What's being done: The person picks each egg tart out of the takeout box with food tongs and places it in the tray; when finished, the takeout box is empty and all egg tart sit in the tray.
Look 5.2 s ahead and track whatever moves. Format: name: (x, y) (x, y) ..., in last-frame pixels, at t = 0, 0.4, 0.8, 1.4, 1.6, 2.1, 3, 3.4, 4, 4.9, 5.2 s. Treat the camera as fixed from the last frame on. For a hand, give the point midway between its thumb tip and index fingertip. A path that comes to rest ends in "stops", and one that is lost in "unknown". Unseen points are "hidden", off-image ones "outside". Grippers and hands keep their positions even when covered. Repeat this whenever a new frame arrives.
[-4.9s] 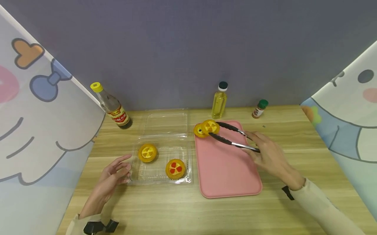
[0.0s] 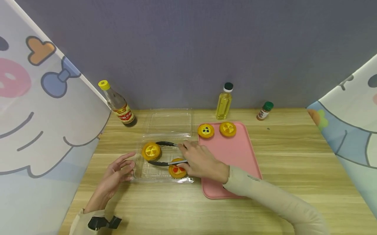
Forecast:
metal food tongs with black tips: (174, 154) (170, 154) (168, 155) (170, 154) (171, 154) (175, 153) (199, 146) (210, 148) (226, 152) (227, 158) (226, 158)
egg tart with yellow fruit pieces: (151, 151) (151, 151) (151, 154) (153, 154) (154, 153) (157, 151) (178, 139) (190, 139) (205, 143) (208, 150) (208, 150)
right hand: (176, 158) (173, 157) (171, 158) (171, 158) (172, 158) (178, 156) (203, 151) (216, 154) (233, 159) (235, 166) (234, 165)

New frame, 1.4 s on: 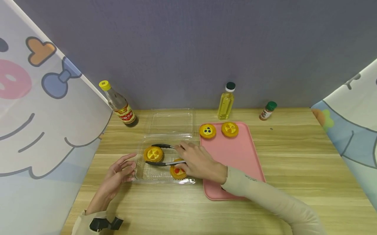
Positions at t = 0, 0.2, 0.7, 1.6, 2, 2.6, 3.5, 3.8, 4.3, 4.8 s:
metal food tongs with black tips: (171, 155) (172, 155) (176, 154) (200, 147) (212, 149) (228, 153) (229, 159) (228, 159) (229, 158) (219, 156)
egg tart with yellow fruit pieces: (154, 155) (155, 154) (158, 152) (179, 140) (191, 140) (207, 144) (209, 151) stops
right hand: (173, 159) (173, 159) (179, 157) (205, 153) (217, 155) (235, 161) (237, 167) (236, 167) (236, 164) (227, 162)

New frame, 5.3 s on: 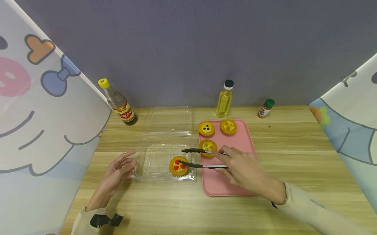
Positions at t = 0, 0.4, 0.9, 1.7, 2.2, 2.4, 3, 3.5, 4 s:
metal food tongs with black tips: (206, 159) (200, 163) (197, 163) (197, 160) (195, 159) (194, 159) (192, 157) stops
egg tart with red fruit pieces: (180, 166) (180, 166) (179, 166) (179, 164) (179, 164) (177, 163) (174, 159) stops
right hand: (215, 164) (207, 168) (202, 165) (202, 164) (202, 162) (199, 161) (196, 159) stops

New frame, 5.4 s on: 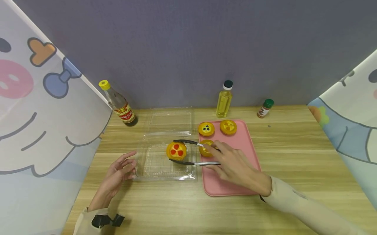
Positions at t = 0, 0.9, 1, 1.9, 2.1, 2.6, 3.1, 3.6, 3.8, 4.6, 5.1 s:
metal food tongs with black tips: (199, 154) (221, 149) (224, 149) (246, 150) (250, 151) (251, 154) (250, 156) (250, 155) (251, 154) (271, 147) (284, 145)
egg tart with red fruit pieces: (177, 151) (199, 142) (202, 142) (225, 141) (228, 142) (230, 146) stops
right hand: (205, 158) (230, 156) (233, 156) (256, 157) (260, 159) (260, 163) (259, 164) (260, 164) (261, 164) (280, 155) (295, 153)

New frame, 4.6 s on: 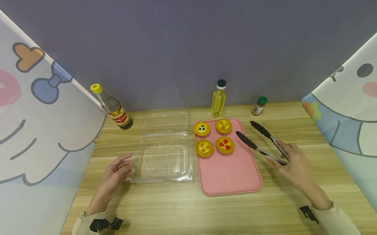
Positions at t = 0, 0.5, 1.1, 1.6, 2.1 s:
metal food tongs with black tips: (266, 144) (278, 142) (278, 141) (273, 141) (271, 143)
right hand: (275, 152) (289, 149) (287, 145) (282, 149) (279, 151)

